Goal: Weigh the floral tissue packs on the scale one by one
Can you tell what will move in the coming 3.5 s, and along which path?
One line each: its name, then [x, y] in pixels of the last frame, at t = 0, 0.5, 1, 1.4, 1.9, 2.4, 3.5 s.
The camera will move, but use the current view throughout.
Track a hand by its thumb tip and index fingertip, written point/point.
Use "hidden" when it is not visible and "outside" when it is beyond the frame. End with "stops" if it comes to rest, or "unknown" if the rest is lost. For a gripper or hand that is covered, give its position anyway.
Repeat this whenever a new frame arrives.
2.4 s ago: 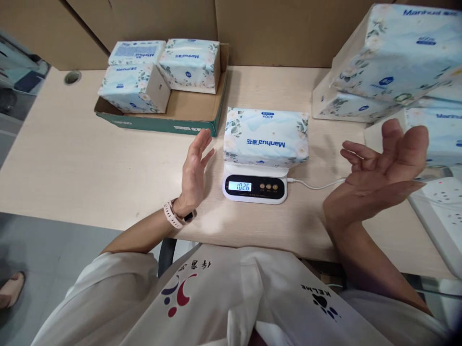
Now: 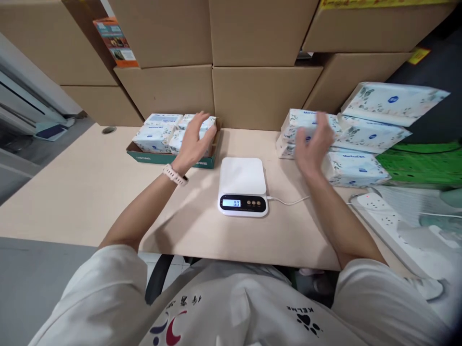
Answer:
blue floral tissue pack: [307, 125] [313, 127] [272, 129] [243, 163] stops
right hand: [297, 129]/[308, 112] [334, 129]/[343, 121] unknown

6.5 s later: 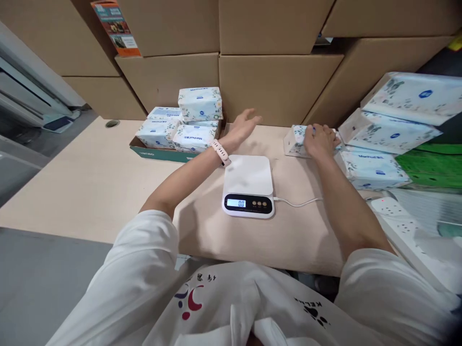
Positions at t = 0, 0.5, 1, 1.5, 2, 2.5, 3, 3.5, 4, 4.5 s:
blue floral tissue pack: [303, 141] [271, 137] [266, 137] [255, 161] stops
right hand: [310, 129]/[310, 127] [300, 116]/[298, 115] unknown

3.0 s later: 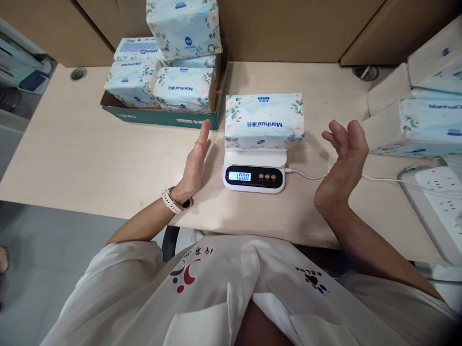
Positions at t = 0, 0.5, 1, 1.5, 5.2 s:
blue floral tissue pack: [417, 127] [417, 127] [417, 127] [417, 127] [267, 121]
left hand: [196, 143]/[212, 116] [197, 142]/[214, 118] [198, 143]/[213, 119] [200, 142]/[214, 120] [239, 91]/[260, 94]
right hand: [343, 163]/[355, 125] [339, 165]/[346, 124] [337, 167]/[348, 127] [327, 162]/[327, 123] [321, 114]/[292, 104]

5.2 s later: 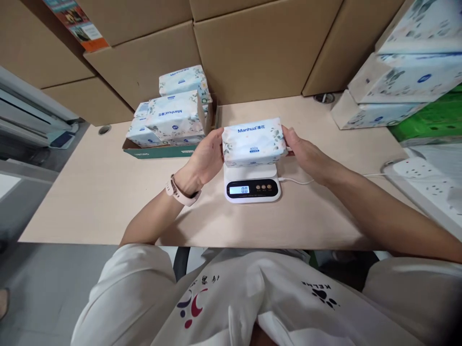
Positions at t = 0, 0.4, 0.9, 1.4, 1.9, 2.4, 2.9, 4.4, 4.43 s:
blue floral tissue pack: [253, 142] [254, 141] [254, 141] [254, 141] [254, 141] [254, 141] [254, 141] [243, 146] [240, 145]
left hand: [228, 125]/[244, 125] [203, 150]/[213, 145] [196, 156]/[212, 148] [200, 157]/[215, 148] [201, 155]/[214, 148] [201, 155]/[214, 148] [201, 155]/[214, 148] [215, 149]/[227, 134] [207, 150]/[218, 133]
right hand: [290, 132]/[270, 128] [319, 157]/[312, 131] [322, 161]/[319, 132] [324, 161]/[318, 131] [314, 159]/[306, 132] [310, 160]/[303, 134] [309, 159]/[302, 134] unknown

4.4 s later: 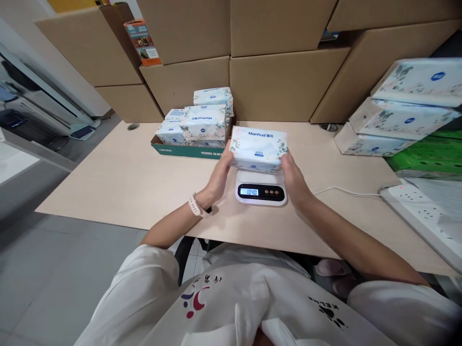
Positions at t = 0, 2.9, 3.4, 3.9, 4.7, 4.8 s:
blue floral tissue pack: [258, 149] [167, 110] stops
blue floral tissue pack: [421, 82] [373, 79] [265, 151] stops
left hand: [233, 147]/[241, 137] [321, 85]/[342, 76] [253, 147]/[261, 145] [226, 157]/[228, 150] [221, 159]/[227, 153] [221, 159]/[226, 154]

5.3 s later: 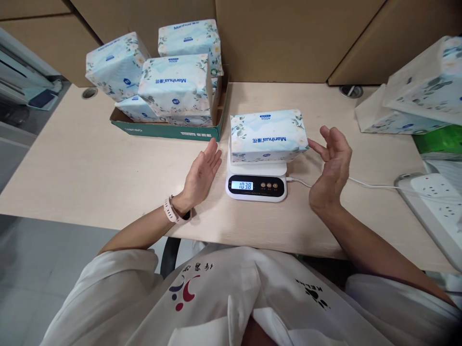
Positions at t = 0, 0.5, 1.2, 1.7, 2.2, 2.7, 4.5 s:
blue floral tissue pack: [268, 136] [268, 136] [268, 136] [268, 136] [268, 136] [268, 136] [152, 37]
right hand: [334, 166]/[330, 131] [330, 165]/[323, 131] [323, 168]/[318, 131] [322, 163]/[321, 127] [320, 158]/[323, 121] [318, 153]/[328, 117] [170, 82]/[150, 23]

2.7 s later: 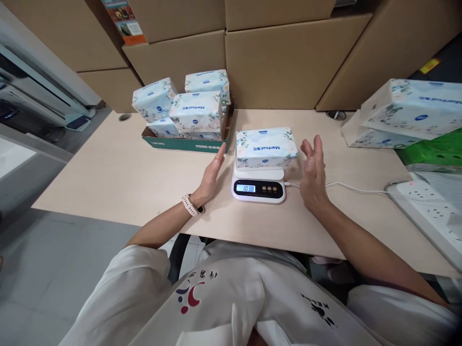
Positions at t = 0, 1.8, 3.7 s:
blue floral tissue pack: [266, 148] [185, 81] [191, 70]
blue floral tissue pack: [414, 108] [414, 108] [270, 147]
left hand: [217, 156]/[226, 140] [153, 62]/[152, 61] unknown
right hand: [307, 159]/[314, 132] [194, 107]/[185, 73] [269, 112]/[268, 126]

